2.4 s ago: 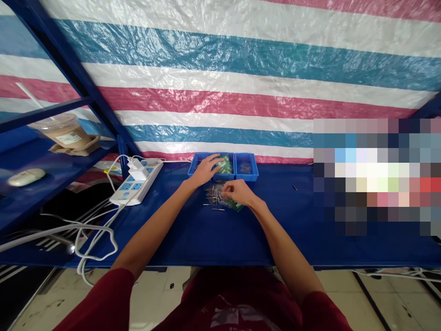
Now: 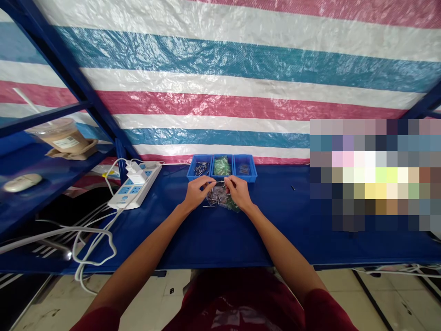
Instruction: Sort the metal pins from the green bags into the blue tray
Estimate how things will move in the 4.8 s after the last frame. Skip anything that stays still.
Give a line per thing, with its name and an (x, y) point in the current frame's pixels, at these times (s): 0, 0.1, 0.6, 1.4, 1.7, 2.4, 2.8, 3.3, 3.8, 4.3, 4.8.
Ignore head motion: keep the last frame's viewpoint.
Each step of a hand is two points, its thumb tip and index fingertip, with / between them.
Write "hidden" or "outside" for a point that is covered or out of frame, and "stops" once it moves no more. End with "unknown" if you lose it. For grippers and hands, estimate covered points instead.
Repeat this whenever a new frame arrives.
left hand: (216, 183)/(216, 184) (215, 182)/(215, 184) (216, 182)/(216, 181) (215, 182)/(218, 182) (215, 183)/(218, 178) (214, 181)/(211, 192) (217, 182)/(217, 181) (217, 183)/(220, 180) (213, 180)/(219, 175) (215, 182)/(219, 176) (215, 182)/(214, 185)
right hand: (224, 179)/(225, 188) (225, 178)/(224, 188) (223, 180)/(222, 183) (229, 176)/(225, 181) (219, 185)/(217, 183) (221, 182)/(220, 185) (222, 180)/(222, 188) (228, 176)/(224, 185) (224, 180)/(222, 186) (219, 187)/(218, 187) (224, 179)/(223, 187)

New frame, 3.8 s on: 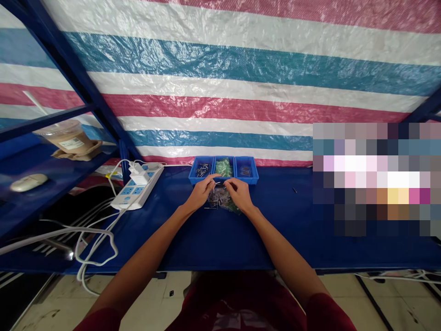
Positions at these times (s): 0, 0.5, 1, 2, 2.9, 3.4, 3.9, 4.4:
left hand: (215, 182)/(221, 176) (217, 183)/(220, 177) (217, 183)/(216, 187) (214, 178)/(217, 179) (220, 185)/(219, 184) (218, 185)/(220, 182) (210, 175)/(212, 172) (216, 183)/(216, 184)

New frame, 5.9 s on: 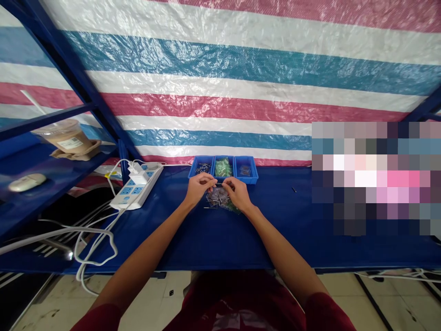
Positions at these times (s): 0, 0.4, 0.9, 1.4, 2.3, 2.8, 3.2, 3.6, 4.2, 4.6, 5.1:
right hand: (223, 184)/(223, 186) (227, 180)/(226, 187) (223, 183)/(223, 183) (226, 181)/(226, 187) (225, 184)/(222, 179) (226, 183)/(223, 178) (229, 179)/(227, 176) (227, 180)/(225, 176) (224, 184)/(221, 179) (227, 181)/(225, 176) (223, 184)/(222, 186)

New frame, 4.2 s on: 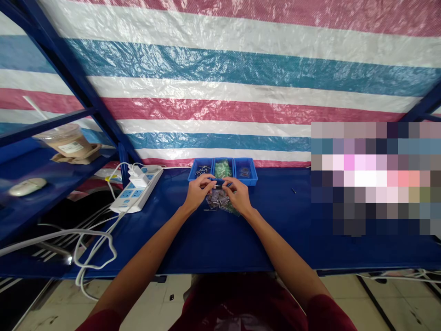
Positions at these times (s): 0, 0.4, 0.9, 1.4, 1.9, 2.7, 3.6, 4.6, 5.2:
thin metal pin: (219, 187) (223, 184) (217, 185) (219, 184) (223, 183) (219, 186) (200, 173) hidden hidden
left hand: (216, 182)/(215, 179) (219, 187)/(219, 182) (215, 181)/(215, 179) (216, 181)/(216, 181) (219, 185)/(221, 178) (218, 183)/(219, 180) (199, 169)/(200, 168) (209, 203)/(210, 205) (214, 192)/(216, 192)
right hand: (224, 186)/(221, 181) (226, 183)/(224, 178) (222, 186)/(221, 188) (222, 185)/(221, 189) (227, 182)/(223, 185) (222, 185)/(221, 191) (228, 181)/(224, 187) stops

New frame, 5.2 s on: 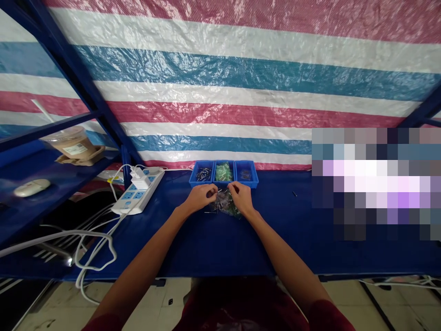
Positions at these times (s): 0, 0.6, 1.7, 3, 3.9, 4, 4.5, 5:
left hand: (215, 194)/(216, 194) (216, 186)/(219, 184) (217, 184)/(216, 185) (218, 187)/(220, 183) (215, 181)/(218, 179) (214, 182)/(218, 178) (218, 187)/(217, 184) (216, 184)/(219, 183)
right hand: (229, 184)/(227, 190) (224, 188)/(222, 190) (225, 185)/(222, 189) (222, 190)/(220, 192) (228, 183)/(225, 189) (230, 183)/(225, 188) (224, 186)/(222, 188) (225, 185)/(224, 191)

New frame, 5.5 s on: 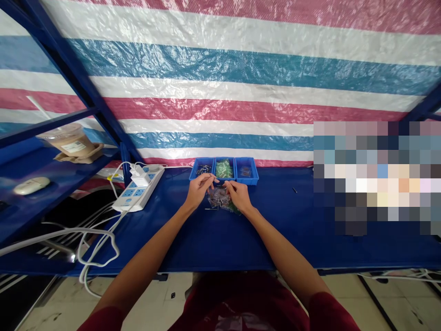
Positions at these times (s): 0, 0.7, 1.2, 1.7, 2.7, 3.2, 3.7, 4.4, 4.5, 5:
left hand: (214, 178)/(218, 179) (215, 180)/(217, 176) (219, 183)/(220, 182) (217, 183)/(220, 180) (217, 181)/(220, 181) (216, 180)/(220, 178) (214, 179)/(220, 176) (218, 185)/(222, 175) stops
right hand: (225, 182)/(223, 191) (223, 185)/(221, 189) (222, 185)/(222, 194) (229, 181)/(224, 181) (223, 185)/(221, 188) (229, 181)/(225, 183) (227, 183)/(223, 184) (227, 182)/(223, 183) (227, 182)/(223, 184) (220, 190)/(219, 191)

